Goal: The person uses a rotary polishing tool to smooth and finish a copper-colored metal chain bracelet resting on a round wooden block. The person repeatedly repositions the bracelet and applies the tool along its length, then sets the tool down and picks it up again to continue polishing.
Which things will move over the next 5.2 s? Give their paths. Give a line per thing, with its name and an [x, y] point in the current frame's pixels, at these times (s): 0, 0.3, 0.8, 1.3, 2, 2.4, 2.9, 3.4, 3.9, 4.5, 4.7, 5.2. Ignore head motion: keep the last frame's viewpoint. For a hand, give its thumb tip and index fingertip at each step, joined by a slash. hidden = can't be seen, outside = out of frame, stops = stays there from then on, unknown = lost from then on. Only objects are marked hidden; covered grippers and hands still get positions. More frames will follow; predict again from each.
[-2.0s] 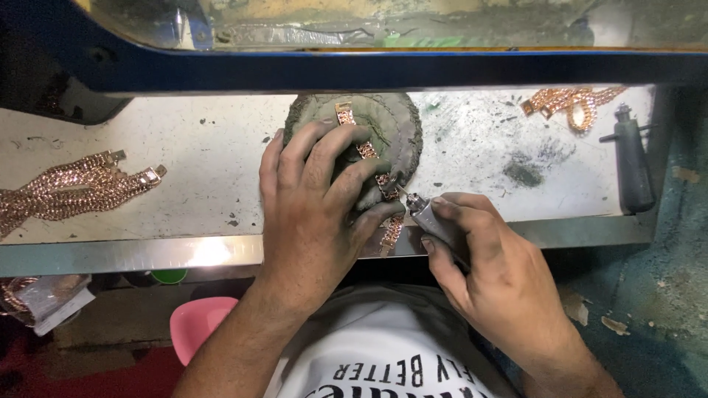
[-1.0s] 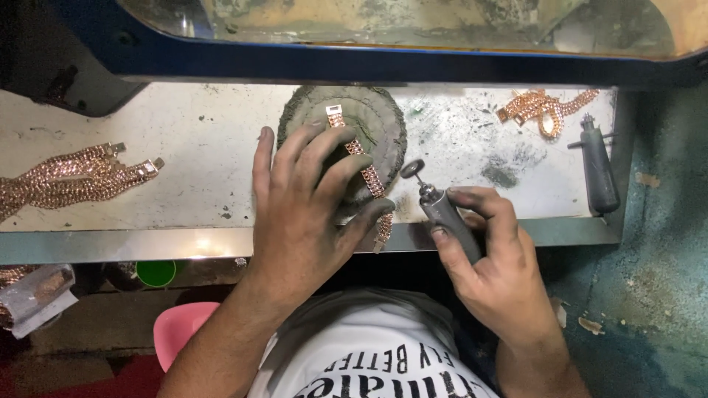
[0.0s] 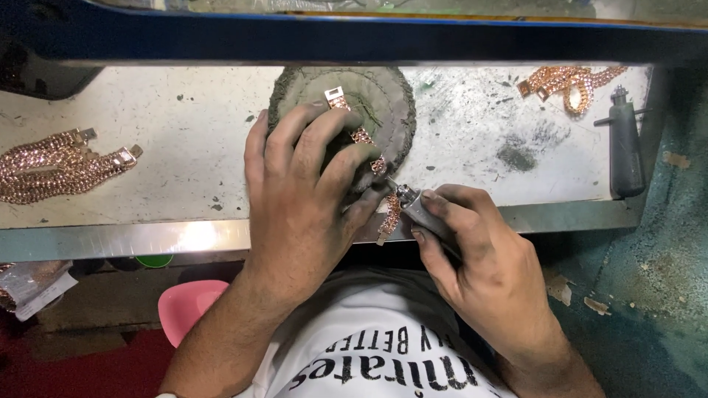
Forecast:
gray rotary polishing tool: [426, 218] [423, 215] [423, 211] [423, 214] [498, 135] [500, 162] [439, 210] [424, 210] [426, 212] [496, 143] [517, 93] [443, 214]
left hand: [373, 189]/[367, 151] [378, 188]/[368, 148] [382, 192]/[366, 147] [382, 188]/[364, 149] [391, 200]/[373, 160] [390, 191]/[368, 161] [380, 186]/[373, 159] [383, 191]/[370, 151] [382, 192]/[369, 152] [389, 196]/[373, 153] [391, 196]/[371, 149] [383, 190]/[378, 162]
right hand: [420, 234]/[433, 199] [420, 234]/[429, 196] [418, 233]/[431, 195] [418, 237]/[427, 194] [482, 151]/[509, 110] [477, 176]/[505, 139] [431, 231]/[449, 196] [419, 232]/[430, 192] [419, 231]/[433, 193] [477, 152]/[506, 113] [502, 101]/[541, 93] [428, 234]/[454, 200]

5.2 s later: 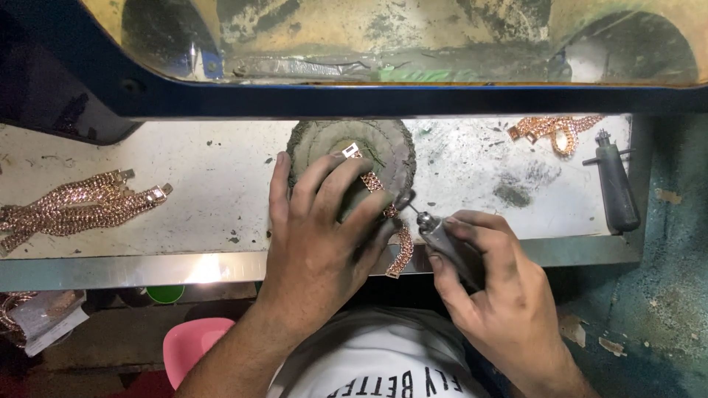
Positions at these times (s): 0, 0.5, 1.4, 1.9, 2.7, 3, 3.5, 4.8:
gray rotary polishing tool: [447, 245] [429, 245] [427, 245] [426, 245] [455, 241] [435, 251] [435, 250] [429, 246]
left hand: [390, 223]/[385, 196] [385, 223]/[378, 190] [387, 223]/[375, 188] [391, 221]/[375, 189] [397, 218]/[378, 194] [384, 217]/[378, 189] [393, 226]/[374, 186] [392, 223]/[372, 191]
right hand: [433, 265]/[456, 232] [424, 265]/[435, 228] [425, 265]/[434, 226] [424, 267]/[431, 227] [446, 251]/[476, 220] [428, 265]/[441, 236] [427, 268]/[440, 238] [425, 264]/[433, 227]

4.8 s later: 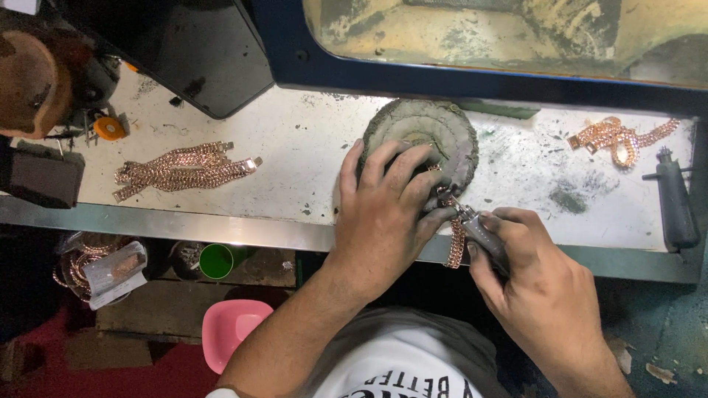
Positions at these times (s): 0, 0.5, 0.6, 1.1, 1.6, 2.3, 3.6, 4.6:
gray rotary polishing tool: [482, 237] [558, 151] [584, 139] [495, 237] [482, 237] stops
copper chain bracelet: [448, 201] [451, 205] [453, 205] [453, 206] [454, 209] stops
right hand: [476, 254]/[489, 219] [544, 152]/[573, 130] [563, 146]/[595, 125] [485, 256]/[502, 224] [476, 255]/[490, 222] stops

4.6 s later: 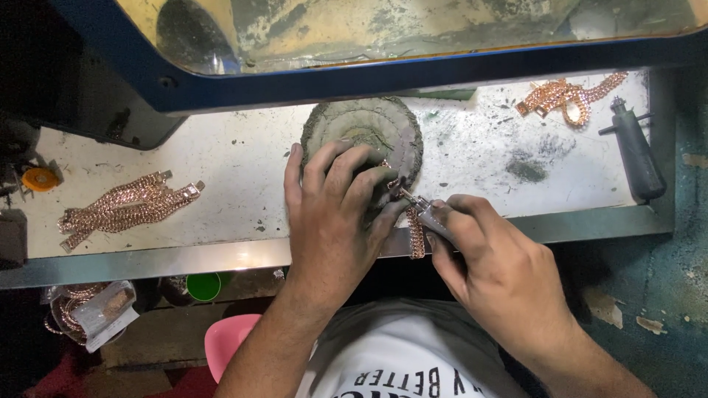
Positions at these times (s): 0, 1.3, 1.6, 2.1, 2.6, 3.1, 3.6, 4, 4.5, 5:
gray rotary polishing tool: [438, 223] [488, 175] [507, 115] [462, 225] [444, 224] [438, 225] [449, 201] [447, 196] stops
black tablet: [88, 88] [88, 88] [88, 88] [88, 88] [88, 88] [88, 88] [88, 88] [64, 79] [45, 104] [77, 77]
left hand: [404, 202]/[389, 172] [408, 208]/[388, 175] [408, 215]/[387, 174] [404, 201]/[385, 170] [400, 205]/[386, 170] [404, 202]/[390, 168] [373, 228]/[345, 186] [42, 109]/[12, 61] outside [40, 98]/[25, 53]
right hand: [434, 242]/[440, 208] [460, 192]/[490, 158] [478, 126]/[514, 94] [451, 243]/[470, 204] [440, 246]/[450, 207] [432, 243]/[440, 208] [423, 233]/[446, 159] stops

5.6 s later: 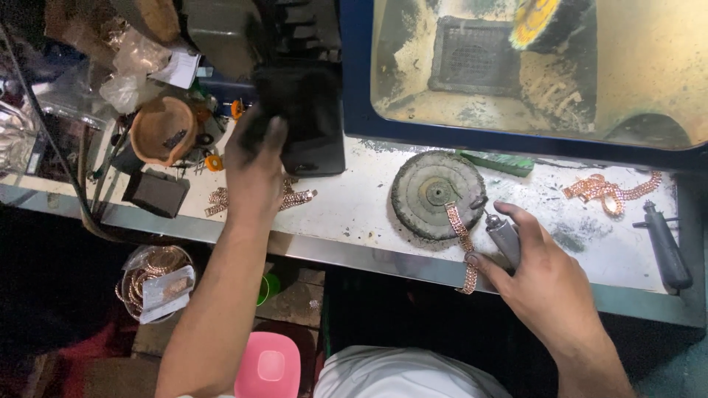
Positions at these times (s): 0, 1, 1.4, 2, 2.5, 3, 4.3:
gray rotary polishing tool: [506, 240] [505, 240] [505, 240] [509, 238] [536, 224] [551, 223] [488, 260]
black tablet: [301, 117] [254, 120] [270, 111] [276, 114] stops
left hand: [279, 120]/[275, 98] [274, 126]/[231, 95] [287, 119]/[246, 85] [469, 233]/[464, 210] [475, 233]/[459, 206] [472, 239]/[462, 200] [464, 238]/[460, 206]
right hand: [475, 262]/[500, 210] [476, 262]/[499, 212] [479, 263]/[500, 212] [474, 260]/[507, 210] [515, 224]/[544, 211] [535, 229]/[564, 213] [483, 278]/[497, 248]

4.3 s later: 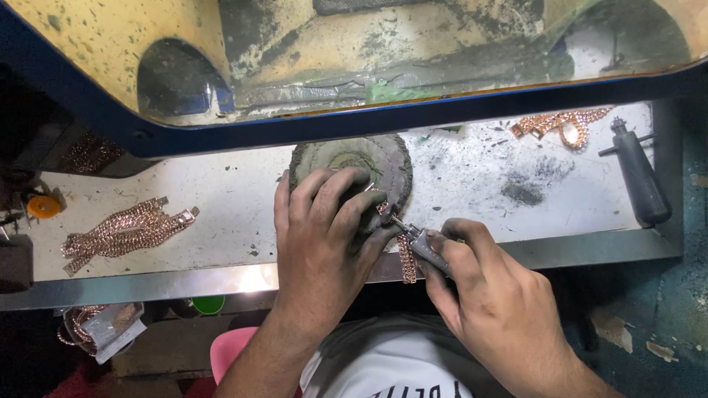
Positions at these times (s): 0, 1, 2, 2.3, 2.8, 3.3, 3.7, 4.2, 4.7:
gray rotary polishing tool: [430, 250] [428, 246] [508, 153] [456, 247] [437, 251] [434, 250] [446, 244] [436, 249] [434, 247]
right hand: [429, 270]/[437, 236] [424, 267]/[433, 231] [491, 158]/[518, 131] [444, 264]/[465, 230] [434, 269]/[441, 238] [433, 271]/[440, 240] [436, 267]/[443, 232] [425, 268]/[435, 236] [429, 270]/[434, 233]

